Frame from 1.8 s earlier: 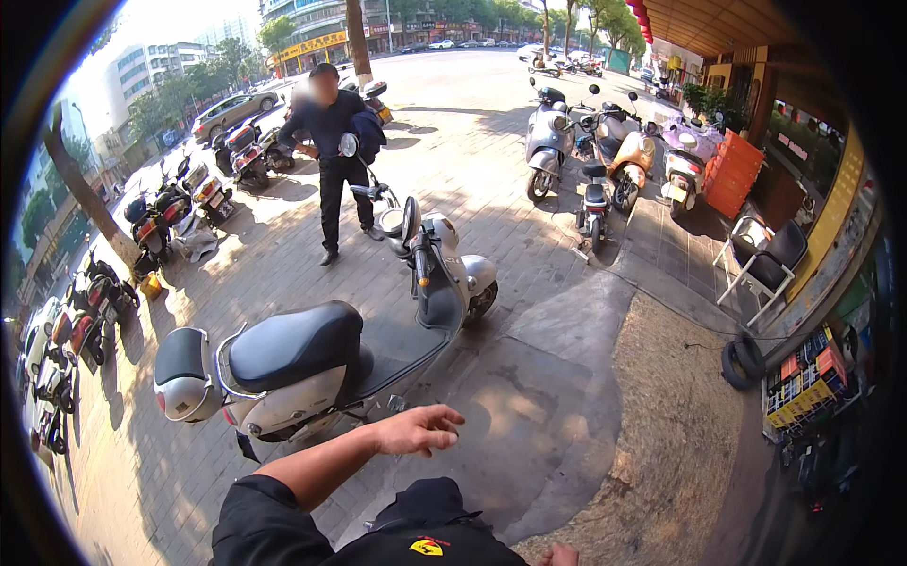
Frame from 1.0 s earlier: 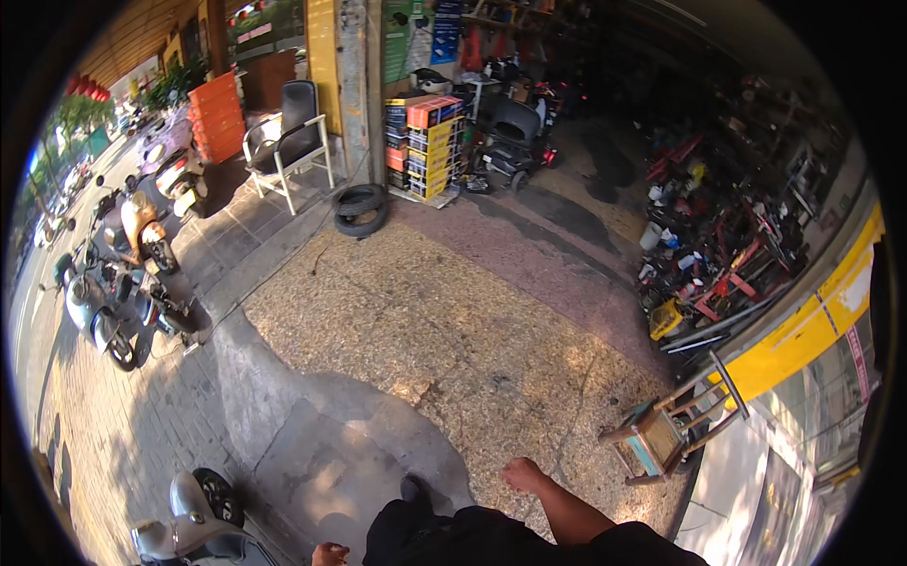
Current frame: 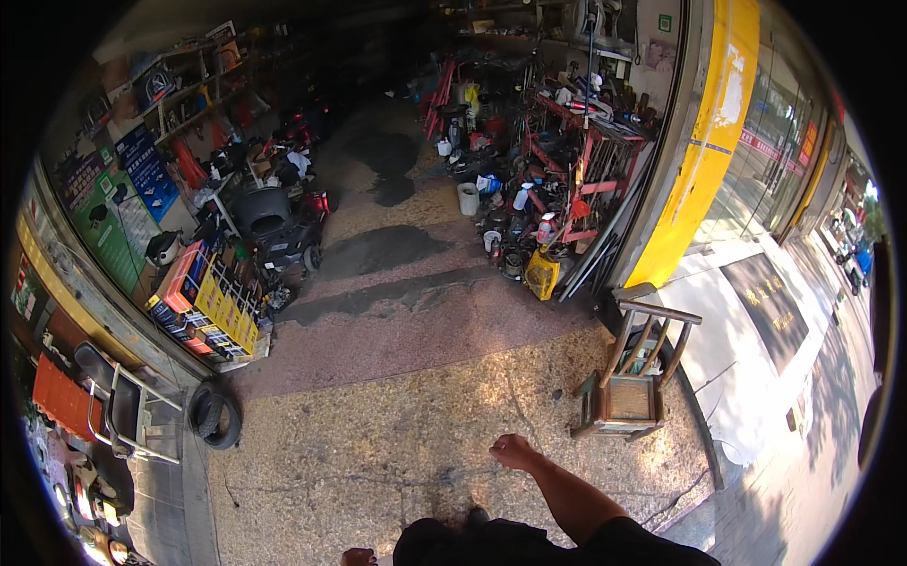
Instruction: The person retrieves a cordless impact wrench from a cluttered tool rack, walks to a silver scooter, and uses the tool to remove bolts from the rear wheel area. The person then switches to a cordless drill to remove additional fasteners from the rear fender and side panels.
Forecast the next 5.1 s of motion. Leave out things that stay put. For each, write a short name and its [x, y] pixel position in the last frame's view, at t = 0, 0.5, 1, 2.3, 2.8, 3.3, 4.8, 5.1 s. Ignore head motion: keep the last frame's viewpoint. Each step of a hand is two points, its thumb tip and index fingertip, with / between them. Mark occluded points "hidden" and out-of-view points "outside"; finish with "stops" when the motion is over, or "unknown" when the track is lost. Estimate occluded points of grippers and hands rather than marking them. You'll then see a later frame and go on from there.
left hand: [367, 554]/[368, 558] [360, 435]/[344, 434] [375, 317]/[370, 318] [425, 193]/[422, 192] [426, 181]/[424, 179] [435, 177]/[430, 180] [556, 158]/[557, 167] [561, 164]/[562, 171]
right hand: [489, 456]/[493, 456] [542, 433]/[541, 443] [511, 365]/[511, 374] [574, 177]/[573, 179] [592, 191]/[592, 196] [606, 176]/[606, 181] [572, 176]/[573, 177] [549, 166]/[552, 171]

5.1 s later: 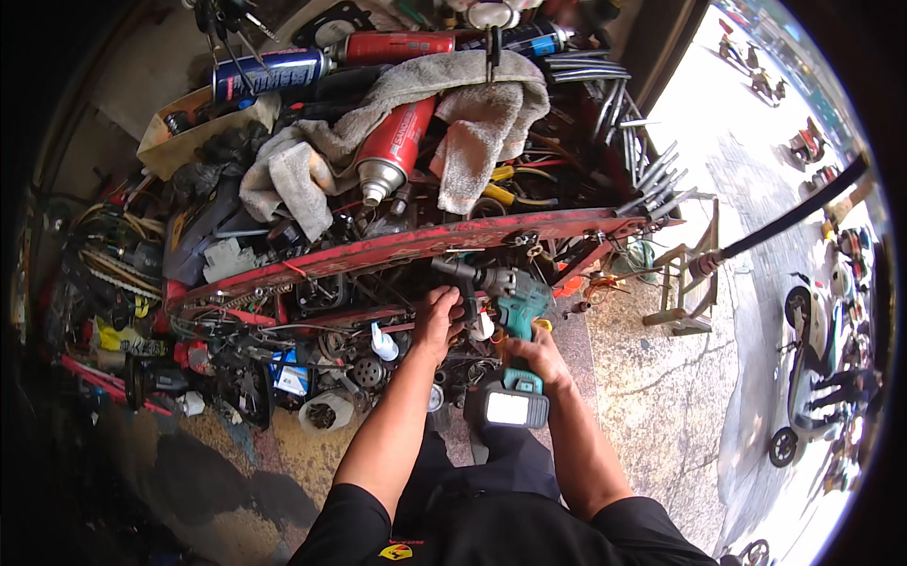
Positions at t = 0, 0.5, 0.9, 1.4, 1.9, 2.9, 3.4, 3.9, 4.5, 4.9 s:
teal and black cordless impact wrench: [516, 334] [508, 429] [507, 469] [514, 489] [494, 497] outside outside outside outside outside
metal wrench sockets: [448, 266] [483, 367] [472, 424] [489, 437] [468, 439] hidden hidden hidden hidden hidden
left hand: [455, 289]/[453, 285] [468, 354]/[485, 354] [467, 413]/[475, 419] [486, 461]/[496, 457] [464, 444]/[470, 443] [323, 250]/[310, 250] [329, 255]/[324, 261] [321, 262]/[319, 242] [321, 271]/[316, 257] [319, 272]/[314, 262]
right hand: [508, 343]/[506, 333] [502, 419]/[502, 415] [496, 461]/[502, 455] [512, 485]/[515, 472] [487, 493]/[497, 479] outside outside [447, 565]/outside outside outside

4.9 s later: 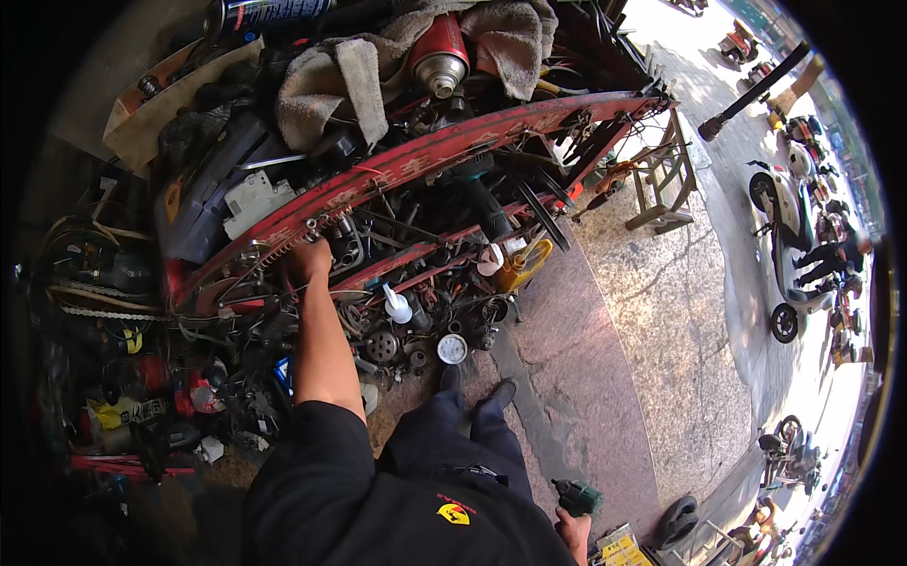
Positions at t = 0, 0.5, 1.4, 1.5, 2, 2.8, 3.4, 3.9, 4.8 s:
teal and black cordless impact wrench: [575, 502] [574, 498] [574, 496] [574, 495] [570, 493] [552, 493] [576, 482] stops
metal wrench sockets: hidden hidden hidden hidden hidden hidden [365, 261] [322, 249] [324, 234]
left hand: [319, 244]/[309, 236] [313, 237]/[305, 234] [309, 226]/[297, 219] [308, 230]/[299, 226] [342, 242]/[336, 238] [329, 238]/[328, 239] [353, 247]/[359, 252] [316, 244]/[310, 248] [318, 232]/[316, 234]
right hand: [558, 508]/[564, 513] [556, 504]/[564, 510] [556, 503]/[561, 509] [556, 502]/[562, 508] [551, 502]/[557, 509] [535, 498]/[542, 508] [556, 489]/[562, 495] [559, 495]/[567, 501] [556, 497]/[563, 505]

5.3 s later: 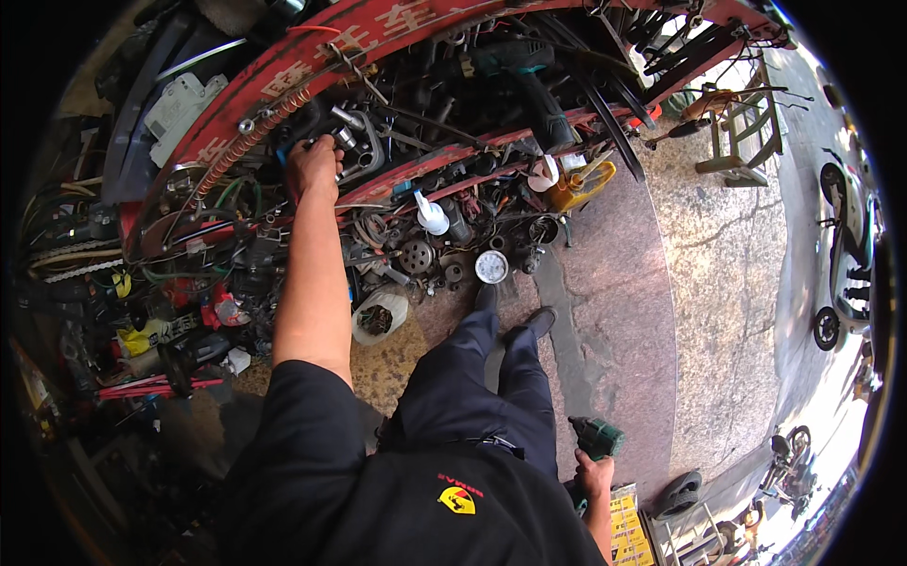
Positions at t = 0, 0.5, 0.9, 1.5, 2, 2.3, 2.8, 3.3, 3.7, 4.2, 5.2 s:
teal and black cordless impact wrench: [597, 444] [580, 445] [570, 447] [572, 436] [596, 443] [598, 435] [597, 432] [594, 435] stops
metal wrench sockets: hidden hidden hidden hidden hidden [375, 162] [409, 174] [409, 174] [351, 161] hidden hidden
left hand: [331, 138]/[329, 140] [361, 100]/[355, 100] [367, 94]/[363, 94] [353, 91]/[350, 89] [332, 121]/[328, 118] [364, 145]/[362, 130] [383, 180]/[402, 137] [386, 179]/[406, 140] [339, 145]/[340, 149] [312, 143]/[308, 143] [311, 148]/[300, 147]
right hand: [577, 452]/[582, 461] [563, 452]/[570, 469] [551, 455]/[555, 473] [553, 445]/[558, 463] [575, 453]/[579, 462] [577, 444]/[583, 454] [576, 440]/[580, 448] [573, 441]/[578, 450] [571, 445]/[576, 456] stops

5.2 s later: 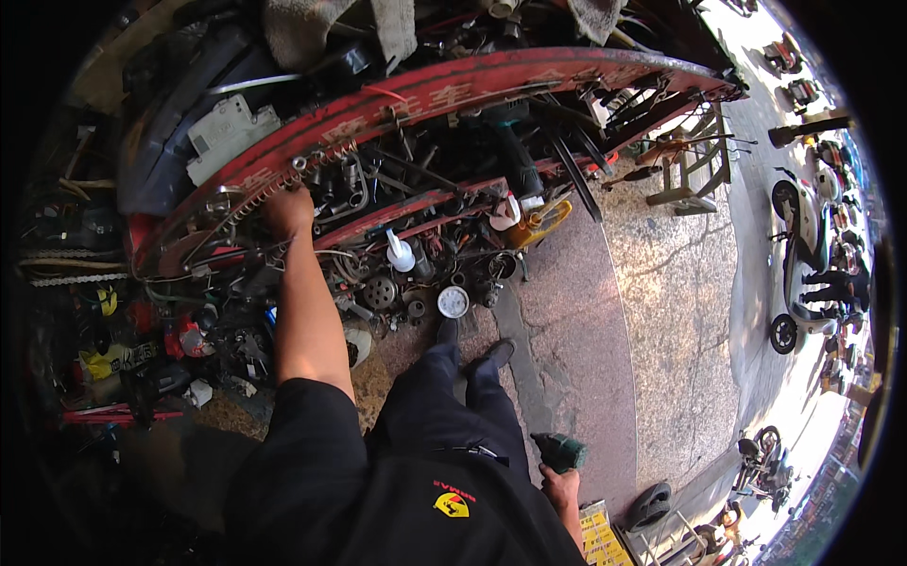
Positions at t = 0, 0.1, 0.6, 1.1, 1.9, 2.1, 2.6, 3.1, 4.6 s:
teal and black cordless impact wrench: [560, 456] [559, 454] [559, 451] [558, 454] [558, 453] [556, 452] [557, 448] [557, 444] [578, 448]
metal wrench sockets: hidden hidden hidden hidden hidden hidden [350, 193] hidden [391, 236]
left hand: [296, 182]/[284, 180] [287, 178]/[278, 178] [357, 195]/[329, 179] [304, 180]/[304, 186] [361, 183]/[331, 155] [355, 196]/[333, 171] [345, 192]/[327, 200] [331, 208]/[315, 209] [394, 203]/[399, 198]
right hand: [541, 466]/[547, 476] [541, 465]/[546, 472] [541, 462]/[548, 470] [541, 464]/[547, 475] [541, 465]/[547, 475] [538, 463]/[545, 473] [539, 460]/[546, 470] [541, 456]/[549, 466] [562, 454]/[568, 458]

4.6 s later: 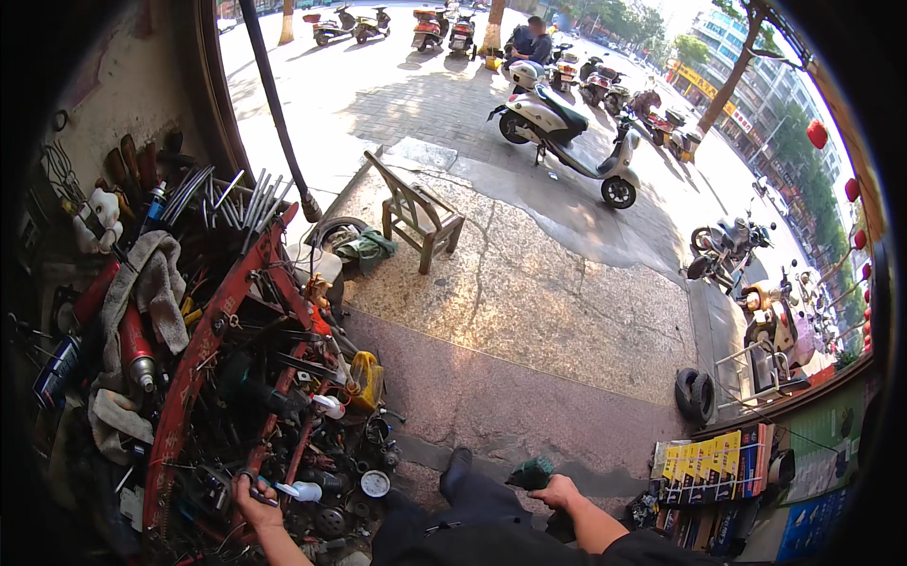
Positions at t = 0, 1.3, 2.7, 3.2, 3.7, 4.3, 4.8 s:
teal and black cordless impact wrench: [539, 478] [581, 424] [552, 441] [559, 352] [570, 326] [569, 255] [566, 189]
metal wrench sockets: [259, 494] [410, 376] [368, 377] [423, 295] [457, 237] [491, 154] [484, 129]
left hand: [242, 476]/[243, 470] [388, 361]/[392, 354] [361, 361]/[360, 352] [417, 282]/[414, 277] [455, 226]/[452, 225] [492, 149]/[490, 150] [484, 124]/[480, 126]
right hand: [529, 496]/[545, 489] [577, 449]/[586, 443] [543, 454]/[560, 452] [552, 358]/[564, 361] [564, 332]/[575, 343] [561, 260]/[571, 266] [559, 186]/[569, 195]

